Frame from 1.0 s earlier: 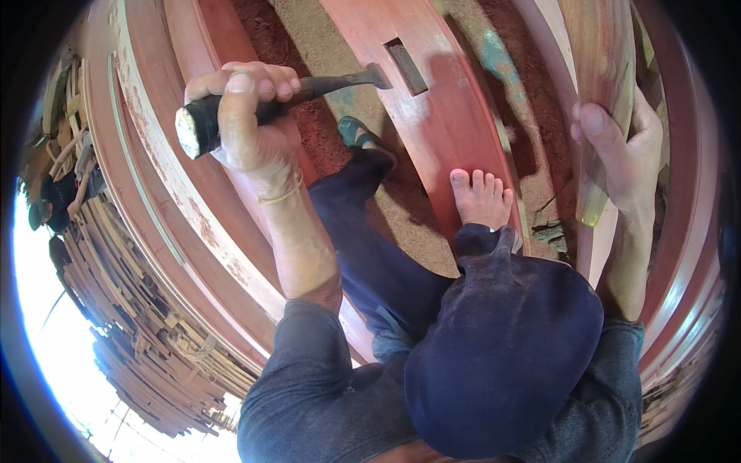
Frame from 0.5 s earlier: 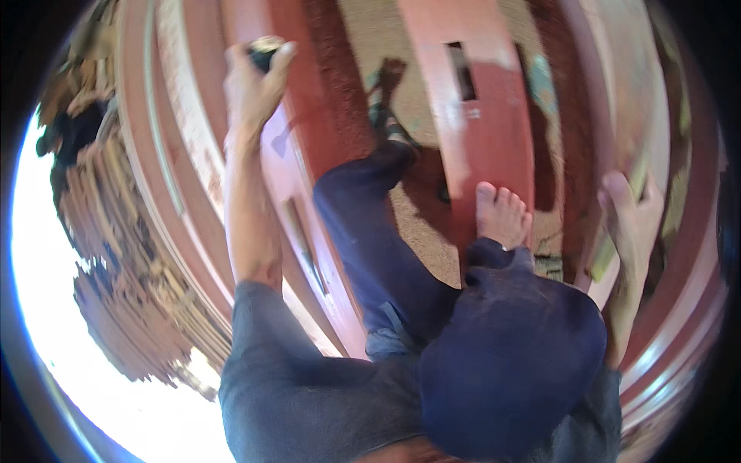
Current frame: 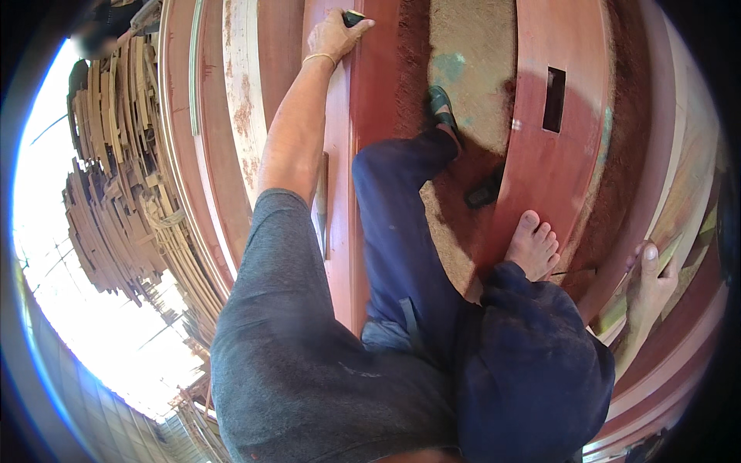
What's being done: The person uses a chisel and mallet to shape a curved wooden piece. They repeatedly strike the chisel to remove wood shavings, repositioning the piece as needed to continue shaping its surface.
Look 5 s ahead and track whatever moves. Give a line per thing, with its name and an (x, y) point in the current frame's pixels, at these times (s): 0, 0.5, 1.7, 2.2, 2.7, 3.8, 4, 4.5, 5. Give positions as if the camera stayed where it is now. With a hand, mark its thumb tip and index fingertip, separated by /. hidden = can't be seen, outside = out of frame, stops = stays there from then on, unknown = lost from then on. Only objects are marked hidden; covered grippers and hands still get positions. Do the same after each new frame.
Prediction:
black-handled chisel: (352, 20) (323, 77) (334, 72) stops
wooden-handled chisel: (322, 203) (322, 203) (549, 23) (549, 23) (614, 50) (566, 63) (560, 50) (562, 118) (575, 60)
long wooden mallet: (677, 208) (667, 210) (696, 285) (692, 259) (687, 259) (691, 180) (683, 154) (717, 259) hidden
left hand: (373, 24)/(345, 16) (321, 106)/(293, 107) outside outside (622, 23)/(602, 4) (586, 55)/(576, 24) (570, 41)/outside (579, 109)/(565, 107) (588, 43)/(571, 43)
right hand: (651, 244)/(652, 235) (650, 239)/(650, 231) (682, 303)/(700, 252) (674, 285)/(688, 232) (671, 275)/(685, 227) (678, 248)/(709, 243) (689, 219)/(707, 225) (701, 241)/(715, 194) (687, 241)/(720, 197)

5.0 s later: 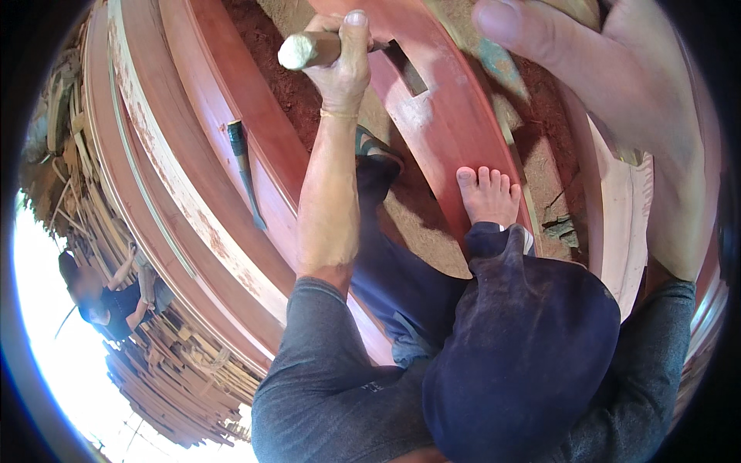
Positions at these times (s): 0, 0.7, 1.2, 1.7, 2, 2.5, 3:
wooden-handled chisel: (336, 47) (349, 29) (424, 145) (334, 51) (336, 54) (301, 54) (321, 17)
long wooden mallet: (575, 14) (495, 13) (550, 29) (565, 44) (549, 41) outside (558, 0)
left hand: (355, 17)/(351, 28) (365, 18)/(351, 9) (452, 126)/(438, 119) (359, 38)/(340, 26) (358, 27)/(341, 25) (260, 24)/(269, 32) outside
right hand: (488, 61)/outside (413, 72)/outside (528, 60)/(537, 10) (556, 79)/(556, 34) (486, 82)/(516, 26) outside (477, 23)/outside

